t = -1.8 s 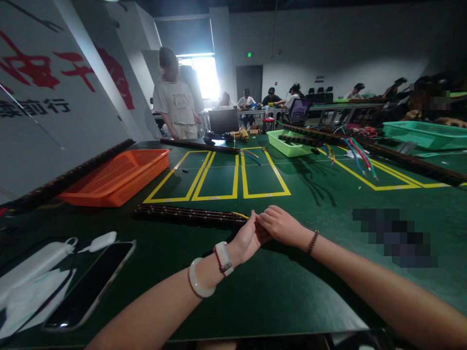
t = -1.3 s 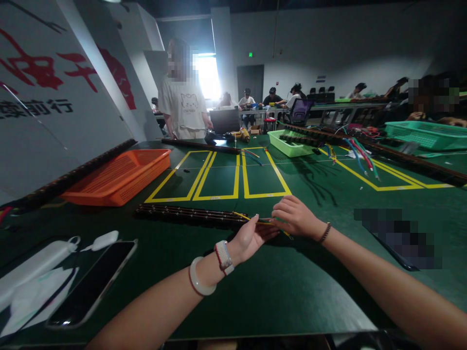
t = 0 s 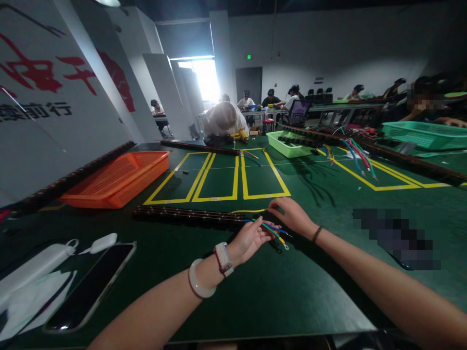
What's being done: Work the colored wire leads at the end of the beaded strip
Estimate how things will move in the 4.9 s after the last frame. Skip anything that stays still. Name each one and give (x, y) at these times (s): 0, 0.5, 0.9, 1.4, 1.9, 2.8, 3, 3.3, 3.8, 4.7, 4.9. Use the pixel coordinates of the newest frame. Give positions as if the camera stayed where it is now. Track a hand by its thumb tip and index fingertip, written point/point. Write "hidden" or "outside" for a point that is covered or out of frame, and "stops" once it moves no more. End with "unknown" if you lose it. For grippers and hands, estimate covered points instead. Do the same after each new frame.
right hand: (270, 210)/(271, 210) (269, 204)/(268, 205) (267, 209)/(267, 207) (270, 233)/(274, 227) (274, 228)/(275, 227) (274, 224)/(275, 224) (275, 226)/(276, 226) (275, 226)/(276, 226) (273, 221)/(274, 223) (270, 219)/(270, 218) (272, 207)/(276, 212)

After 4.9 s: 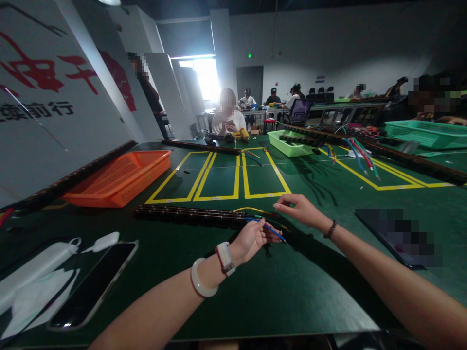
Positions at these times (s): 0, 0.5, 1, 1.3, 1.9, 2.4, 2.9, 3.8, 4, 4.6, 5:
right hand: (274, 206)/(278, 211) (274, 235)/(288, 239) (274, 233)/(282, 237) (275, 234)/(281, 237) (275, 233)/(283, 237) (274, 234)/(281, 237) (274, 234)/(282, 237) (274, 233)/(282, 237) (274, 234)/(283, 237) (276, 236)/(286, 241) (275, 234)/(287, 239)

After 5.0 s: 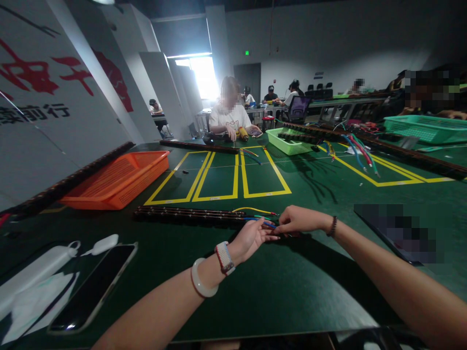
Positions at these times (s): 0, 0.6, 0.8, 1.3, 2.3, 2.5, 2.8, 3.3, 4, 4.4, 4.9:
left hand: (265, 218)/(273, 223) (281, 228)/(283, 243) (284, 231)/(282, 248) (284, 234)/(282, 251) (277, 223)/(286, 236) (265, 215)/(277, 221) (261, 213)/(268, 218) (263, 216)/(269, 216) (260, 211)/(272, 217) stops
right hand: (274, 233)/(287, 238) (277, 223)/(289, 229) (277, 228)/(289, 235) (277, 232)/(289, 237) (264, 219)/(268, 222) (270, 216)/(269, 221) (265, 225)/(262, 222) (267, 226)/(270, 222) (270, 212)/(270, 212) (267, 204)/(268, 204) (272, 222)/(280, 225)

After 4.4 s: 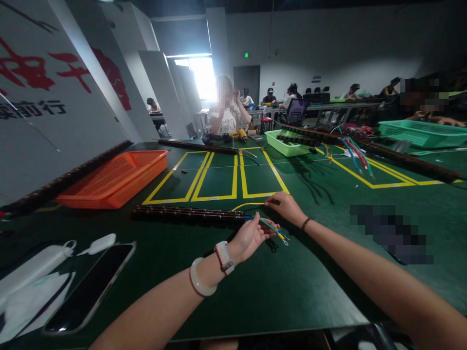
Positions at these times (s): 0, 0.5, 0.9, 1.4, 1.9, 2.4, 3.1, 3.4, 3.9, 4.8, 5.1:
left hand: (259, 213)/(271, 223) (258, 212)/(271, 220) (259, 212)/(274, 218) (259, 212)/(272, 220) (262, 214)/(272, 222) (262, 215)/(273, 221) (269, 221)/(280, 230) (273, 224)/(280, 232) (272, 223)/(281, 233) (269, 221)/(278, 227) (258, 210)/(266, 218)
right hand: (266, 204)/(266, 205) (271, 222)/(278, 225) (275, 227)/(279, 228) (275, 213)/(279, 215) (272, 209)/(278, 212) (271, 212)/(275, 212) (273, 220)/(267, 222) (273, 222)/(268, 226) (267, 213)/(263, 206) (262, 215)/(261, 216) (265, 219)/(261, 218)

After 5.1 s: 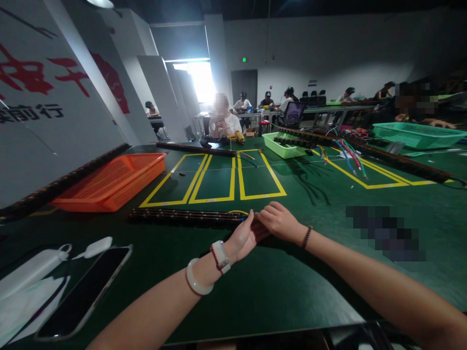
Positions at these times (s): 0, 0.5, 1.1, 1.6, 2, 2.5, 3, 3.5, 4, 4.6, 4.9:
right hand: (261, 220)/(258, 219) (265, 231)/(265, 227) (266, 224)/(267, 223) (266, 211)/(266, 212) (264, 211)/(265, 211) (265, 229)/(270, 224) (267, 216)/(272, 219) (267, 212)/(271, 214) (267, 216)/(268, 215) (268, 228)/(260, 221) (268, 226)/(262, 220)

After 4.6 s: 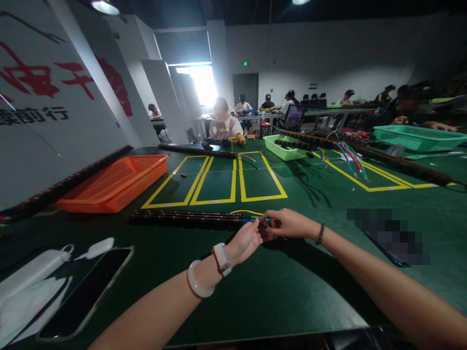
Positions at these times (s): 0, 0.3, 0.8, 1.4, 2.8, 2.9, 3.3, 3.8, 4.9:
left hand: (261, 219)/(268, 223) (260, 219)/(267, 219) (283, 244)/(278, 256) (287, 268)/(278, 267) (271, 226)/(271, 240) stops
right hand: (269, 231)/(261, 223) (269, 228)/(263, 222) (270, 224)/(268, 223) (269, 228)/(268, 226) (262, 224)/(262, 225) stops

